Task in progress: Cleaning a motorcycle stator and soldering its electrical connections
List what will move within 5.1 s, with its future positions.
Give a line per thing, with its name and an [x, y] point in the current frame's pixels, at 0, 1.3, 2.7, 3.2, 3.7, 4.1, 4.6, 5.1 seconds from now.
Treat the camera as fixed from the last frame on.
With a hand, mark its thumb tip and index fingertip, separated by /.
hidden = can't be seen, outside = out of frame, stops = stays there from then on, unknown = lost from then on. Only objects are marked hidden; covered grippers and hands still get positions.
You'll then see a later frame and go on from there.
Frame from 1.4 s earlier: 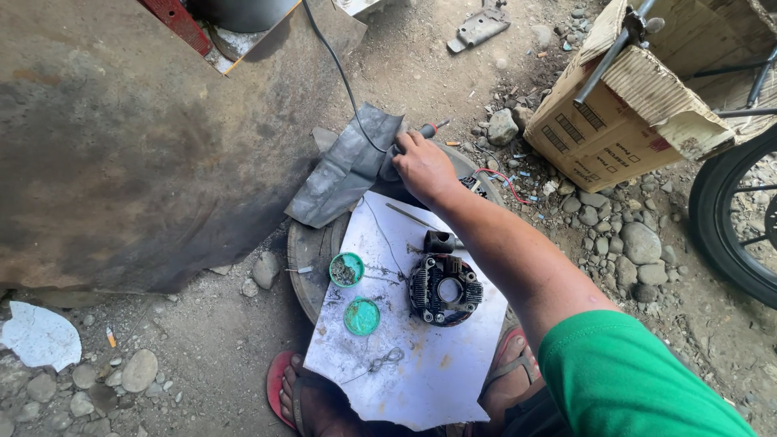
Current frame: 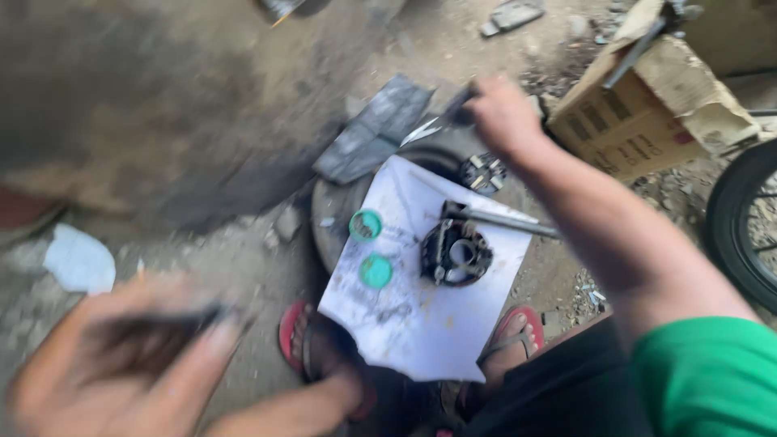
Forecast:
red soldering iron: hidden hidden hidden hidden [268, 1] [269, 80] [354, 89] [353, 104]
flat metal bracket: [512, 16] [512, 16] hidden [532, 51] [389, 129] [360, 152] [364, 149] [375, 152]
dark gray rag: [459, 109] [498, 14] [518, 13] [592, 37] [439, 108] [406, 135] [417, 134] [493, 89]
left hand: [226, 332]/[198, 312] outside unknown
right hand: [461, 113]/[463, 105] [508, 19]/[507, 17] outside [579, 52]/[574, 50] [419, 135]/[420, 123] [399, 157]/[396, 150] [415, 153]/[419, 151] [486, 110]/[492, 100]

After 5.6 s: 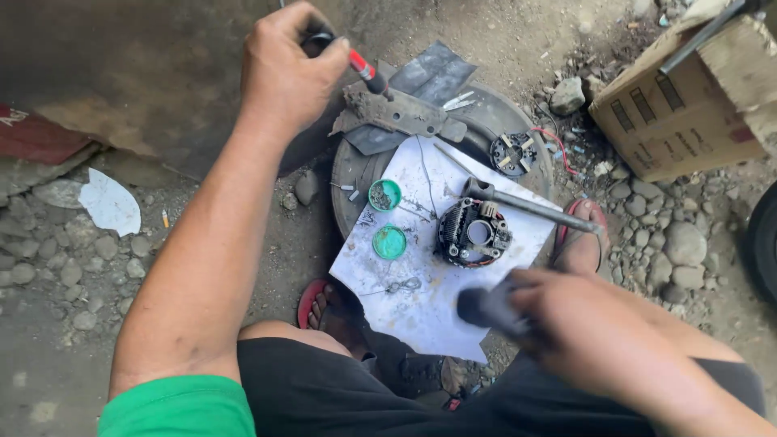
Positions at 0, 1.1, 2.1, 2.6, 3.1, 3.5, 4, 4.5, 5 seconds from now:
red soldering iron: [368, 73] [388, 101] [367, 125] stops
dark gray rag: [492, 308] [458, 318] [454, 314] [556, 249] [590, 233] [626, 217] [659, 206] [656, 191] [583, 249]
left hand: [341, 41]/[328, 49] [357, 73]/[349, 76] [327, 97]/[328, 93] [326, 88]/[295, 106] [365, 225]/[355, 201] [371, 254]/[378, 245] [332, 190]/[340, 182] [342, 192]/[346, 178] [494, 229]/[491, 212]
right hand: [525, 332]/[523, 334] [497, 330]/[491, 334] [492, 327]/[485, 330] [551, 273]/[547, 255] unknown

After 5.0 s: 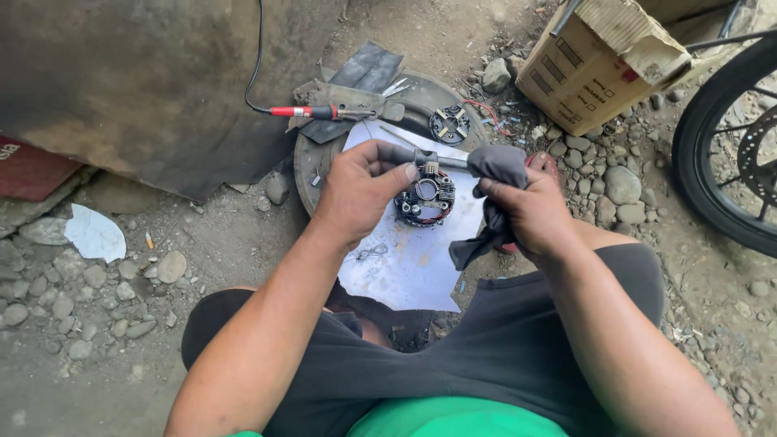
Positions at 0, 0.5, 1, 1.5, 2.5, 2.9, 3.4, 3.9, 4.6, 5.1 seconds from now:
dark gray rag: [495, 176] [484, 198] [471, 202] [471, 206] [523, 186] [481, 209] [467, 197] [472, 204] [457, 196] [488, 191]
left hand: [414, 166]/[411, 155] [427, 187]/[418, 177] [438, 196]/[429, 190] [433, 193]/[424, 188] [422, 184]/[415, 174] [409, 193]/[405, 185] [401, 193]/[396, 188] [417, 190]/[417, 184] [431, 196]/[435, 185] [418, 189]/[423, 181]
right hand: [480, 182]/[486, 184] [460, 198]/[473, 205] [448, 215]/[458, 215] [455, 223]/[463, 217] [513, 172]/[518, 170] [473, 197]/[479, 197] [454, 198]/[454, 198] [464, 189]/[463, 193] [442, 184]/[451, 191] [477, 183]/[474, 190]

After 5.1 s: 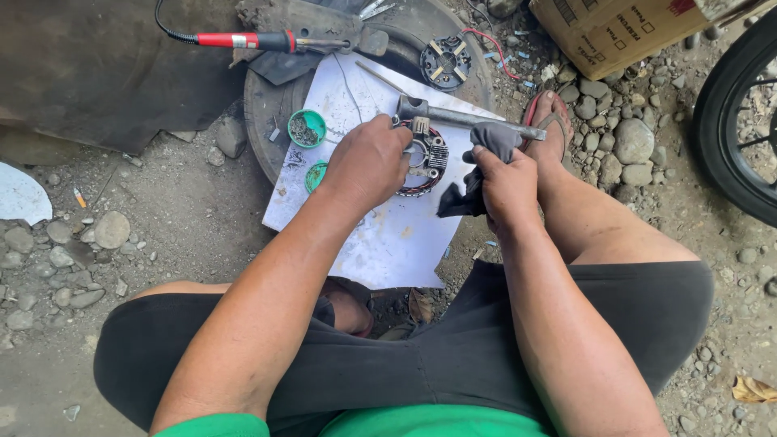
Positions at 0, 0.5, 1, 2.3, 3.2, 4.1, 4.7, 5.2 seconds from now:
dark gray rag: [486, 155] [473, 163] [468, 166] [444, 186] stops
round finned stator assembly: [419, 158] [419, 158] [419, 158] [433, 165] stops
left hand: [399, 153]/[406, 143] [401, 157]/[403, 153] [399, 154]/[402, 151] [415, 137]/[423, 143] [415, 143]/[418, 148] stops
right hand: [474, 145]/[469, 153] [466, 151]/[464, 157] [462, 149]/[462, 158] [439, 147]/[433, 156] [443, 146]/[433, 155] stops

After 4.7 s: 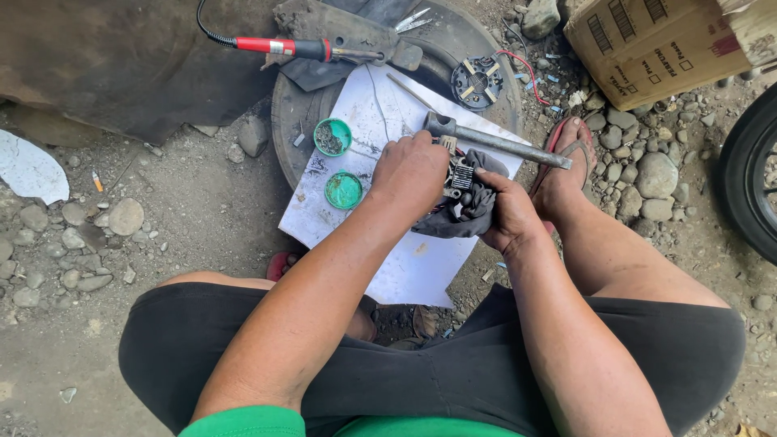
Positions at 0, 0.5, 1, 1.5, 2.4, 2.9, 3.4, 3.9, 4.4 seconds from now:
round finned stator assembly: [450, 178] [453, 178] [453, 178] [445, 180] [455, 199] [447, 198] [441, 197] [441, 197] [448, 191]
left hand: [434, 169]/[435, 169] [437, 166]/[437, 168] [438, 166]/[439, 166] [423, 151]/[424, 156] [455, 160]/[453, 173] [475, 170]/[467, 184] [464, 165]/[459, 178] [462, 165]/[458, 177] [453, 171]/[448, 180]
right hand: [471, 169]/[459, 175] [472, 168]/[460, 175] [472, 165]/[458, 174] [468, 163]/[455, 172] [474, 167]/[467, 178] [465, 164]/[456, 176] [456, 158]/[450, 173] [454, 157]/[450, 170] [464, 157]/[456, 167]

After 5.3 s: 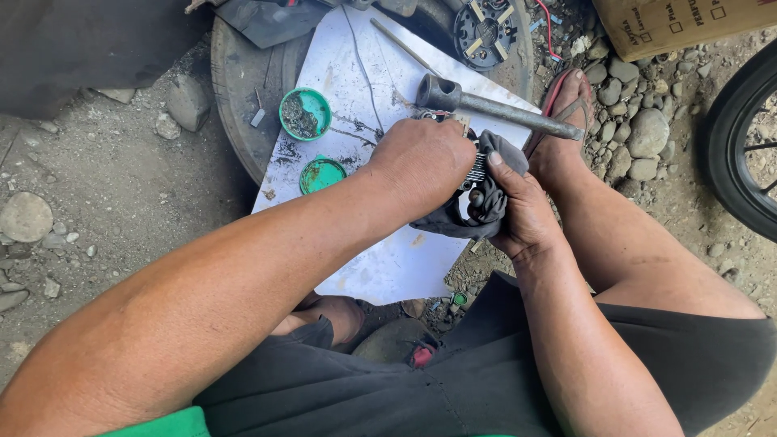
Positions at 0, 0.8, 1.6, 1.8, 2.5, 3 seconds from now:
left hand: [449, 154]/[446, 165] [451, 159]/[451, 159] [429, 161]/[431, 173] [430, 161]/[430, 175] [426, 161]/[421, 172] [430, 159]/[431, 172]

